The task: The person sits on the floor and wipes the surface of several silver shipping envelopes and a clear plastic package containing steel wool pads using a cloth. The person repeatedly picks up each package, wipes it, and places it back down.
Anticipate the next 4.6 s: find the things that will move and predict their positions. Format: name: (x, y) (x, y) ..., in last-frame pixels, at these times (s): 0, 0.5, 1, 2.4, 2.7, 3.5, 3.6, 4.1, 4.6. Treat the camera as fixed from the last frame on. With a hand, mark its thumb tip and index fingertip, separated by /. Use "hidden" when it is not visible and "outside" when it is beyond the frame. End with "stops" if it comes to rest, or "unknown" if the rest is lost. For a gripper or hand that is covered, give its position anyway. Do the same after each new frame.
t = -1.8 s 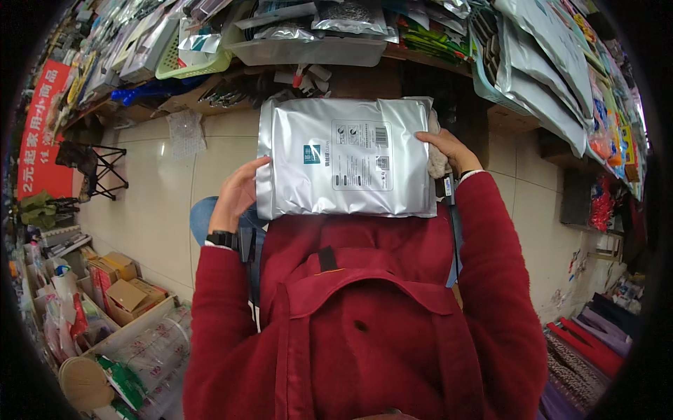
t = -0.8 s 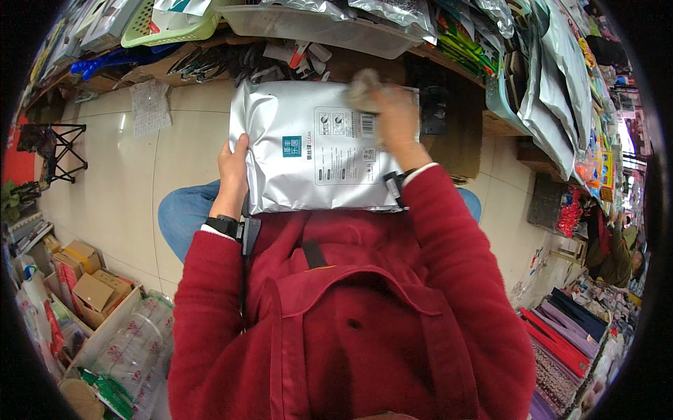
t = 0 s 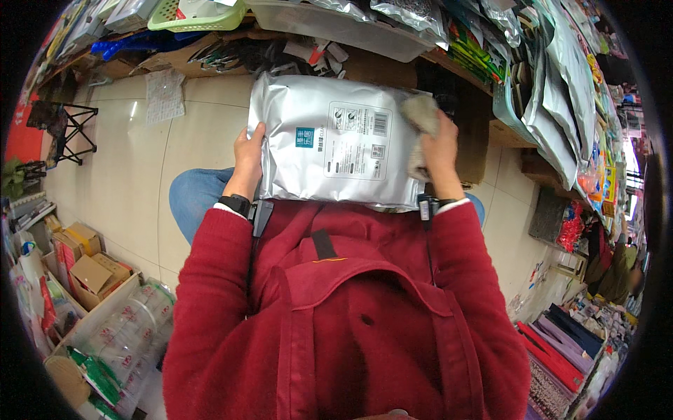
silver envelope with teal logo and barcode: (336, 141) (341, 144) (342, 118) (327, 109) (328, 111) (321, 108) (324, 109) (321, 107) (313, 103)
beige wiping cloth: (420, 126) (429, 174) (439, 141) (417, 154) (417, 151) (453, 167) (475, 176) (521, 212) (475, 272)
left hand: (263, 124)/(261, 124) (261, 122)/(265, 123) (251, 106)/(258, 105) (236, 109)/(240, 115) (246, 118)/(242, 121) (236, 118)/(231, 119) (238, 116)/(231, 119) (234, 116)/(235, 119) (231, 117)/(230, 119)
right hand: (421, 135)/(429, 117) (415, 159)/(418, 156) (428, 125)/(432, 123) (411, 139)/(416, 134) (412, 137)/(419, 132) (456, 155)/(458, 142) (479, 163)/(479, 152) (531, 204)/(536, 196) (476, 271)/(481, 267)

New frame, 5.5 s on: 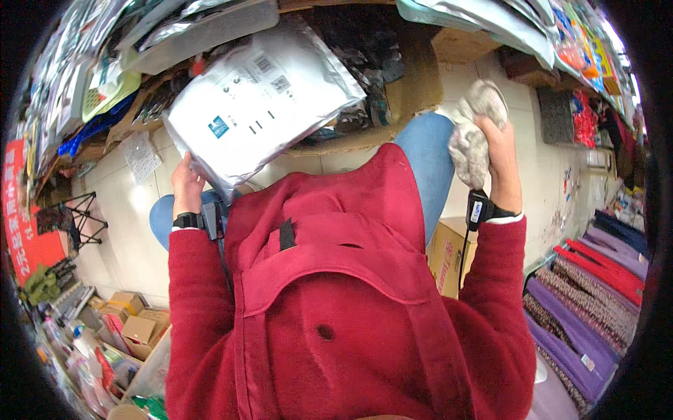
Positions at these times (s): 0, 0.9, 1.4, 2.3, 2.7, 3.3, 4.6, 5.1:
silver envelope with teal logo and barcode: (258, 105) (262, 116) (193, 120) hidden outside outside outside outside
beige wiping cloth: (473, 131) (396, 109) (496, 77) outside (526, 23) (532, 18) (542, 4) outside
left hand: (187, 152)/(193, 153) (192, 155)/(214, 152) (85, 243)/(115, 229) unknown
right hand: (475, 124)/(469, 110) (382, 95)/(370, 84) (456, 42)/(385, 35) unknown

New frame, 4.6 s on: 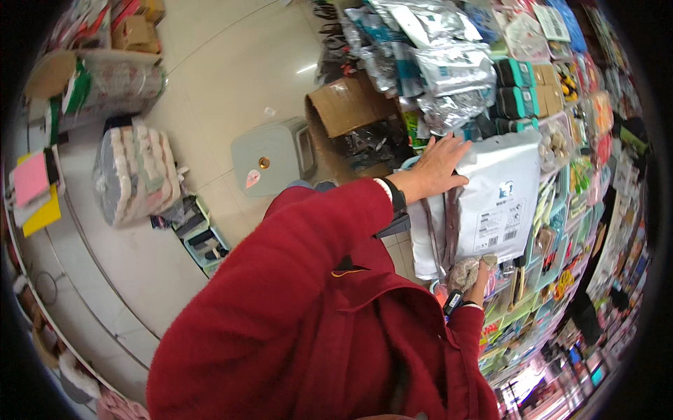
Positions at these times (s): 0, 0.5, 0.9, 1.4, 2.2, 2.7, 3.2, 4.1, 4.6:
beige wiping cloth: (466, 272) (481, 281) (420, 227) (311, 202) (314, 206) (318, 231) (306, 252) (311, 255) (301, 229)
gray plastic stool: (271, 157) (271, 157) (271, 157) (271, 157) (298, 159) stops
yellow mouse glue trap carton: (300, 273) (300, 273) (300, 273) (300, 273) (300, 273) (300, 273) (300, 273) (263, 272) (247, 232)
left hand: (464, 182)/(467, 141) (289, 145)/(279, 133) (239, 203)/(234, 202) (241, 177)/(233, 176) (284, 185)/(270, 180) (269, 276)/(273, 279) (278, 298)/(280, 301) (272, 294)/(272, 294) (240, 258)/(237, 252)
right hand: (485, 262)/(477, 255) (502, 275)/(508, 279) (433, 218)/(435, 202) (308, 192)/(299, 174) (309, 199)/(301, 181) (309, 230)/(301, 217) (295, 251)/(290, 235) (306, 255)/(297, 240) (293, 224)/(295, 204)

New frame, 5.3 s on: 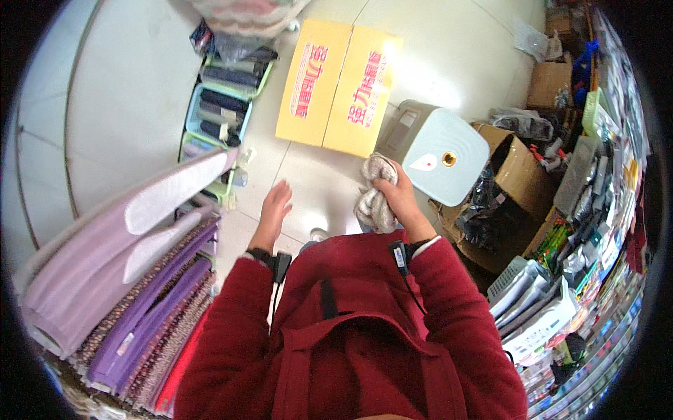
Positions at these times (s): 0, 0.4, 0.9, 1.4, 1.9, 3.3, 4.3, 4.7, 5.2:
beige wiping cloth: (376, 194) (408, 199) (406, 209) (445, 214) (449, 201) (455, 99) (477, 148) (502, 115) (468, 63)
left hand: (288, 189)/(283, 180) (240, 190)/(241, 181) (201, 153)/(212, 145) (224, 130)/(235, 125) (217, 111)/(229, 107) outside outside outside outside
right hand: (378, 182)/(382, 162) (418, 184)/(419, 165) (417, 188)/(421, 169) (455, 198)/(455, 182) (457, 184)/(456, 172) (469, 83)/(470, 89) (489, 136)/(484, 141) (508, 104)/(504, 106) (478, 55)/(477, 66)

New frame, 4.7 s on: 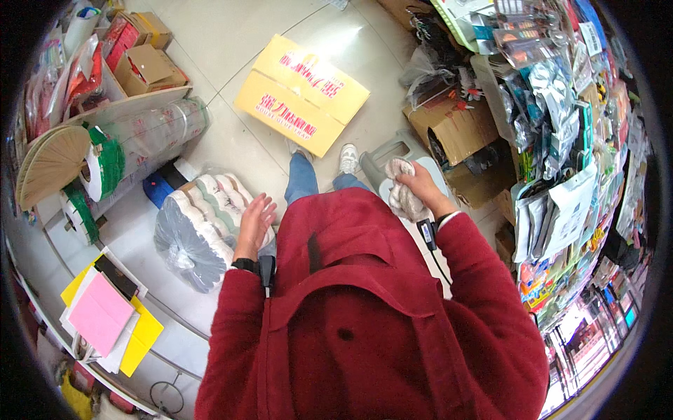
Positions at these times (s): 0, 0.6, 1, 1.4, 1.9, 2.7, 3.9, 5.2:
beige wiping cloth: (404, 189) (354, 160) (336, 149) (341, 139) (352, 149) (397, 235) (434, 219) (421, 198)
yellow mouse glue trap carton: (301, 96) (301, 96) (307, 87) (312, 76) (334, 68) stops
left hand: (261, 200)/(264, 195) (255, 138)/(254, 142) (257, 93)/(264, 100) (258, 78)/(267, 86) (293, 98)/(286, 103) (339, 161)/(336, 156) (430, 162)/(423, 154) (420, 187)/(419, 183)
right hand: (399, 178)/(399, 168) (350, 146)/(358, 134) (336, 134)/(342, 131) (342, 123)/(348, 122) (357, 133)/(363, 131) (409, 227)/(408, 220) (440, 209)/(445, 199) (425, 203)/(424, 193)

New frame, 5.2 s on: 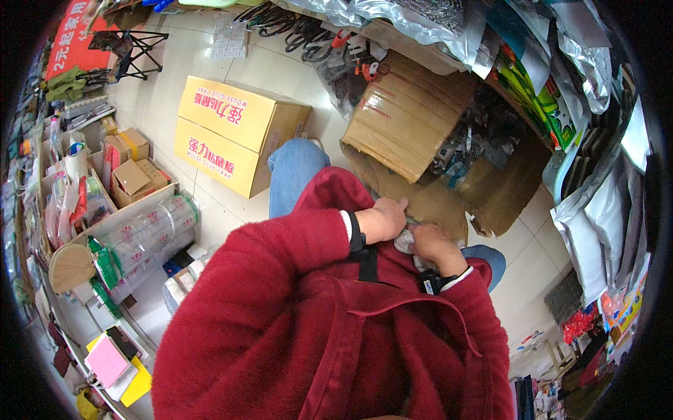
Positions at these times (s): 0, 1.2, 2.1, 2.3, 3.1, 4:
beige wiping cloth: (407, 241) (432, 219) (480, 199) (495, 231) (590, 268) (586, 348)
silver envelope with teal logo and barcode: hidden hidden hidden hidden (633, 215) (544, 279)
left hand: (389, 230)/(394, 222) (413, 219)/(424, 201) (449, 189)/(454, 169) (499, 195)/(502, 184) unknown
right hand: (412, 248)/(411, 232) (427, 208)/(432, 173) (481, 207)/(497, 179) (492, 227)/(500, 200) (619, 277)/(621, 226) (598, 323)/(613, 302)

